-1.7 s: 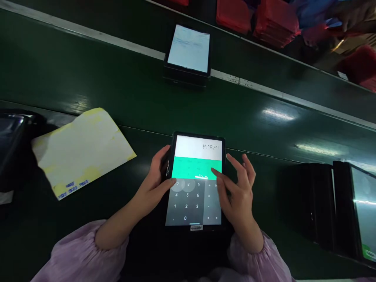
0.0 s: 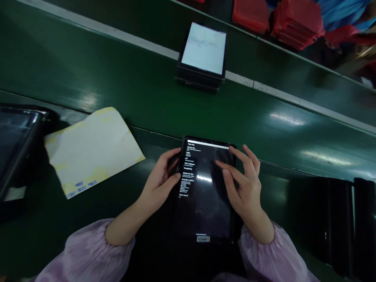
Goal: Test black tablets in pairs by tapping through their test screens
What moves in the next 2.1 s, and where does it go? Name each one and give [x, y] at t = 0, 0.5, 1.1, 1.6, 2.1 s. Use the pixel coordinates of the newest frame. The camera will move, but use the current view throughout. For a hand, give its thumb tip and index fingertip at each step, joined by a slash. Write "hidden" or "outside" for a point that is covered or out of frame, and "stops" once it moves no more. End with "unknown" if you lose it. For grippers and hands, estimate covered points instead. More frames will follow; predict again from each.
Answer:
left hand: [182, 169]/[180, 150] [182, 170]/[180, 151] [192, 183]/[179, 147] [187, 178]/[179, 147] [184, 176]/[178, 149]
right hand: [226, 167]/[214, 161] [228, 167]/[216, 163] [228, 167]/[216, 160] [230, 166]/[219, 155] [233, 175]/[219, 170]

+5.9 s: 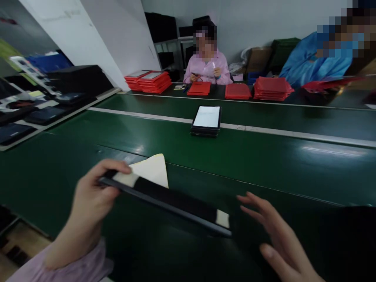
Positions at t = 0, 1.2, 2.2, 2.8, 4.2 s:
black tablet: [167, 202] [232, 220] [230, 215] [231, 211] [230, 207]
left hand: [131, 171]/[127, 169] [232, 153]/[232, 158] [205, 206]/[204, 197] [208, 204]/[205, 196] [207, 208]/[204, 197]
right hand: [260, 237]/[253, 193] [231, 187]/[228, 163] [253, 200]/[262, 184] [245, 218]/[234, 214] [252, 235]/[238, 231]

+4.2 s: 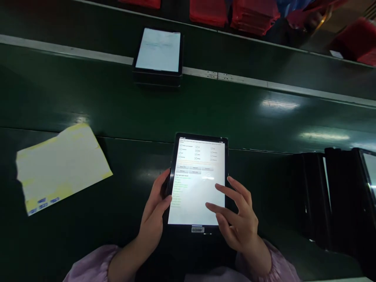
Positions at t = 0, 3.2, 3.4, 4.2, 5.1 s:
black tablet: [198, 184] [217, 205] [217, 205] [201, 184] [200, 186]
right hand: [221, 207]/[207, 204] [250, 190]/[250, 205] [267, 197]/[243, 201] [224, 180]/[211, 171] [226, 182]/[212, 174]

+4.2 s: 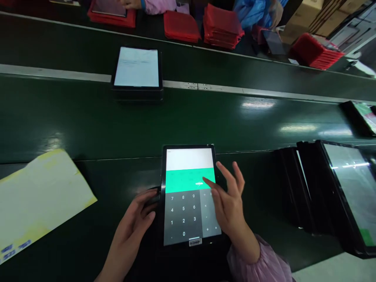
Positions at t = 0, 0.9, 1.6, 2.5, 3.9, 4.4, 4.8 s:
left hand: [152, 206]/[152, 193] [171, 191]/[164, 170] [165, 189]/[162, 172] [165, 189]/[163, 170] [168, 193]/[163, 170] [168, 193]/[163, 170] [165, 191]/[164, 170]
right hand: [214, 186]/[201, 178] [216, 188]/[202, 181] [225, 184]/[210, 176] [211, 177]/[206, 164] [222, 175]/[213, 163] [210, 174]/[202, 162] [209, 170]/[202, 159]

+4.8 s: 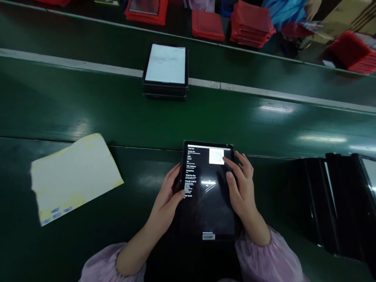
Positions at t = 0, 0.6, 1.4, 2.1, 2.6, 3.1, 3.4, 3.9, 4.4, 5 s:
left hand: [184, 184]/[183, 165] [190, 189]/[183, 165] [191, 192]/[182, 164] [184, 186]/[181, 164] [184, 184]/[182, 165] [182, 184]/[182, 165] [178, 181]/[181, 167] stops
right hand: [228, 171]/[221, 159] [227, 170]/[219, 160] [220, 171]/[213, 160] [226, 173]/[214, 167] [223, 236]/[208, 239] [225, 216]/[210, 214] [199, 214]/[190, 202] [210, 204]/[198, 193] [202, 207]/[191, 194] [222, 171]/[217, 158]

